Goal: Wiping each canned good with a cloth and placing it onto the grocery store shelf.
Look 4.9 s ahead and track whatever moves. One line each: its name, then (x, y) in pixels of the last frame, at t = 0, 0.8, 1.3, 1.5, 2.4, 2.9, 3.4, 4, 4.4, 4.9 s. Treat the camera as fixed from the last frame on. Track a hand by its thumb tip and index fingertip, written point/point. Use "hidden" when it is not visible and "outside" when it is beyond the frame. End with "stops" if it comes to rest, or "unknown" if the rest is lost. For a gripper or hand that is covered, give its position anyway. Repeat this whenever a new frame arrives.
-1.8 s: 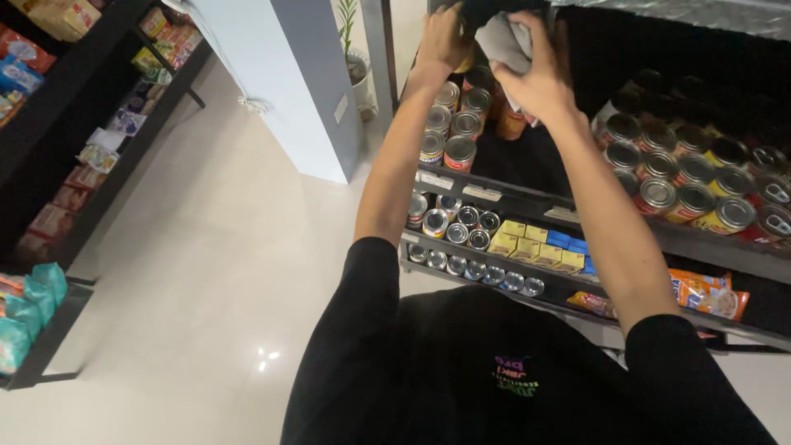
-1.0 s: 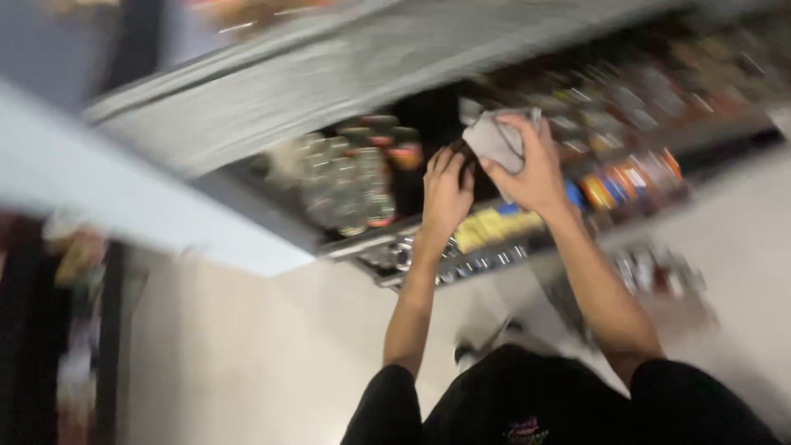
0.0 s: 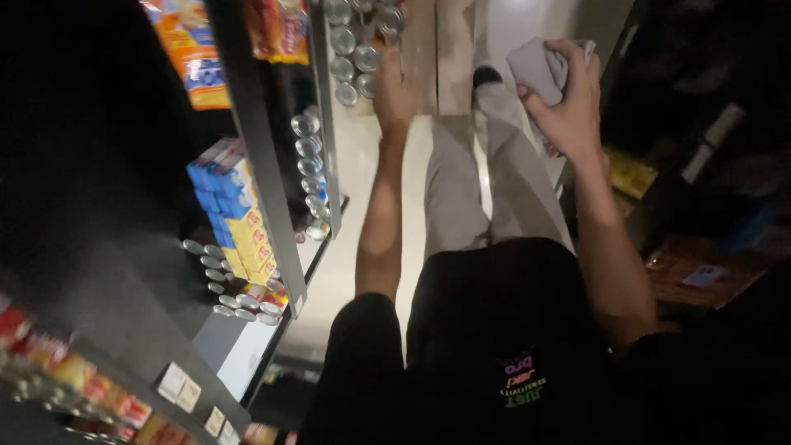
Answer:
gray cloth: (541, 69) (514, 108) (481, 135) (414, 179) outside outside outside (288, 432) (406, 359) (566, 146)
yellow and orange can: (367, 87) (368, 92) (370, 134) (387, 211) outside outside (106, 435) hidden hidden hidden
left hand: (415, 72)/(394, 53) (391, 99)/(359, 91) (390, 134)/(363, 128) (410, 215)/(378, 190) outside/(270, 414) outside (105, 419)/(93, 437) (212, 444)/outside (323, 362)/(308, 361) (391, 111)/(381, 91)
right hand: (527, 92)/(551, 46) (514, 125)/(525, 85) (478, 153)/(479, 113) (413, 198)/(401, 151) outside outside outside (292, 438)/(255, 422) (408, 365)/(396, 344) (561, 161)/(580, 119)

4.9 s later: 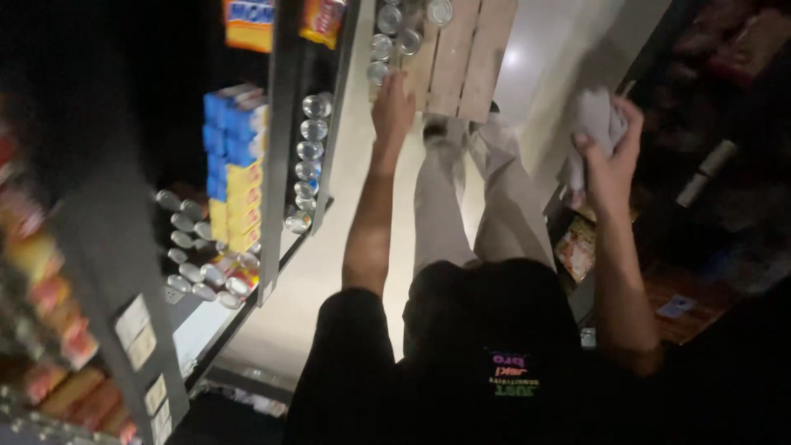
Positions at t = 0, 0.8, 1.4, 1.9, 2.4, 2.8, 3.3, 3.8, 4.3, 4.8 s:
gray cloth: (592, 130) (416, 140) (232, 394) outside (152, 416) (146, 420) (164, 379) (161, 373) (156, 391) (157, 398)
yellow and orange can: (378, 77) (392, 140) outside outside (9, 307) outside outside outside (8, 325) outside
left hand: (408, 94)/(403, 71) (389, 140)/(365, 113) outside outside (13, 307)/outside outside outside/(30, 323) outside outside/(1, 324) (28, 330)/(10, 335)
right hand: (584, 145)/(611, 103) (422, 170)/(412, 90) (270, 408)/(222, 388) outside (175, 417)/(118, 416) (171, 418)/(110, 423) (187, 381)/(126, 376) (186, 377)/(123, 368) (178, 394)/(115, 388) (179, 400)/(118, 395)

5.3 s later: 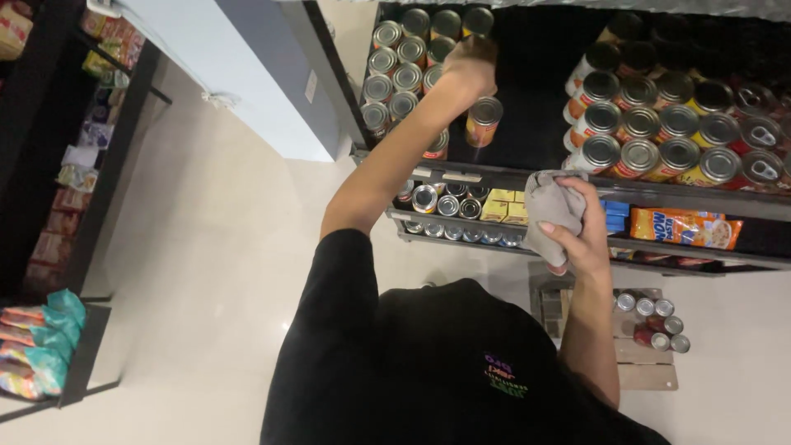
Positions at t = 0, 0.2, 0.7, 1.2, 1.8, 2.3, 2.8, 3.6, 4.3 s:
gray cloth: (552, 213) (557, 217) (559, 217) (554, 219) (535, 225) (547, 265) (671, 352) outside outside
orange-label can: (483, 122) (483, 122) (483, 122) (483, 122) (465, 113) hidden hidden hidden hidden
left hand: (482, 79)/(480, 62) (489, 79)/(492, 59) (466, 95)/(470, 66) (474, 85)/(487, 52) (454, 114)/(485, 101) (470, 121)/(481, 109) (540, 304)/(553, 279) (696, 407)/(706, 384) (645, 365)/(653, 343)
right hand: (546, 231)/(561, 185) (551, 232)/(566, 186) (555, 233)/(568, 187) (551, 235)/(563, 189) (531, 243)/(543, 199) (537, 276)/(555, 236) (654, 357)/(687, 323) outside outside

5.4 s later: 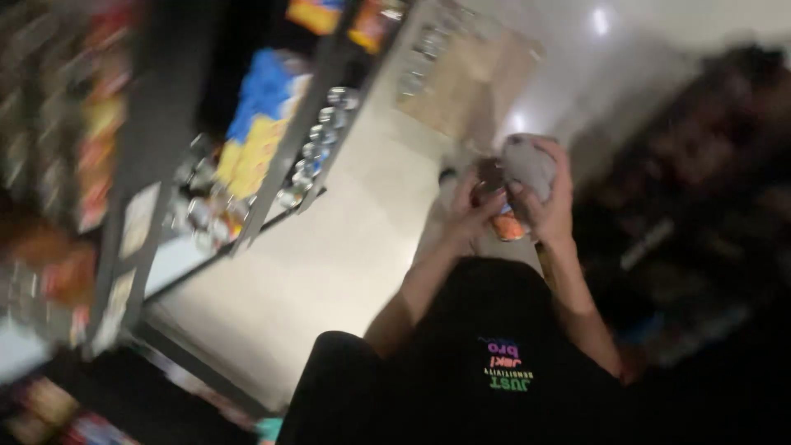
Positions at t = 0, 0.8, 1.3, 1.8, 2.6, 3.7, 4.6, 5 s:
gray cloth: (526, 168) (285, 342) (198, 347) (204, 328) (285, 335) (439, 244) (605, 142) (499, 105)
purple and orange can: (501, 204) (234, 388) (93, 394) (59, 302) (72, 257) hidden hidden hidden
red-label can: hidden (334, 272) (334, 272) (334, 272) (334, 272) hidden hidden (465, 116)
left hand: (496, 201)/(487, 164) (226, 375)/(241, 328) (153, 350)/(91, 344) (89, 270)/(49, 257) (93, 219)/(58, 219) (333, 241)/(326, 229) (481, 48)/(485, 25) (477, 139)/(460, 122)
right hand: (502, 186)/(527, 144) (302, 355)/(279, 336) (206, 354)/(172, 336) (212, 337)/(176, 312) (290, 339)/(261, 318) (431, 250)/(439, 217) (585, 145)/(613, 125) (495, 137)/(511, 82)

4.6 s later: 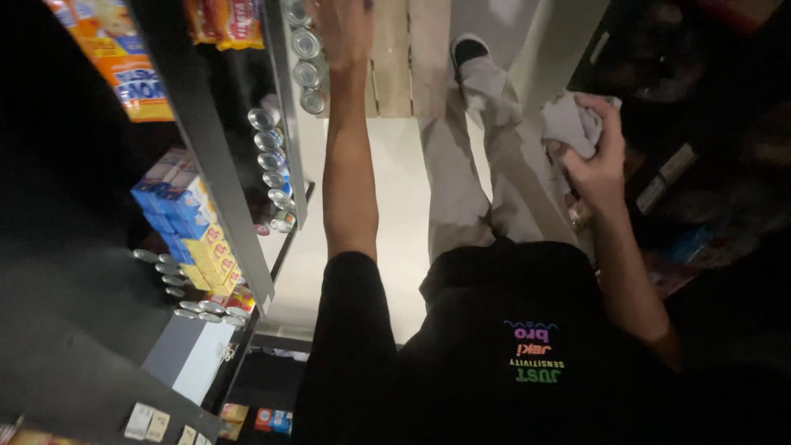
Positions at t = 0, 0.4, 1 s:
gray cloth: (570, 127) (396, 239) outside
red-label can: hidden (363, 268) outside
left hand: (372, 12)/outside (402, 234)/(375, 213) (280, 441)/(276, 393)
right hand: (545, 140)/(575, 99) (410, 273)/(395, 208) outside

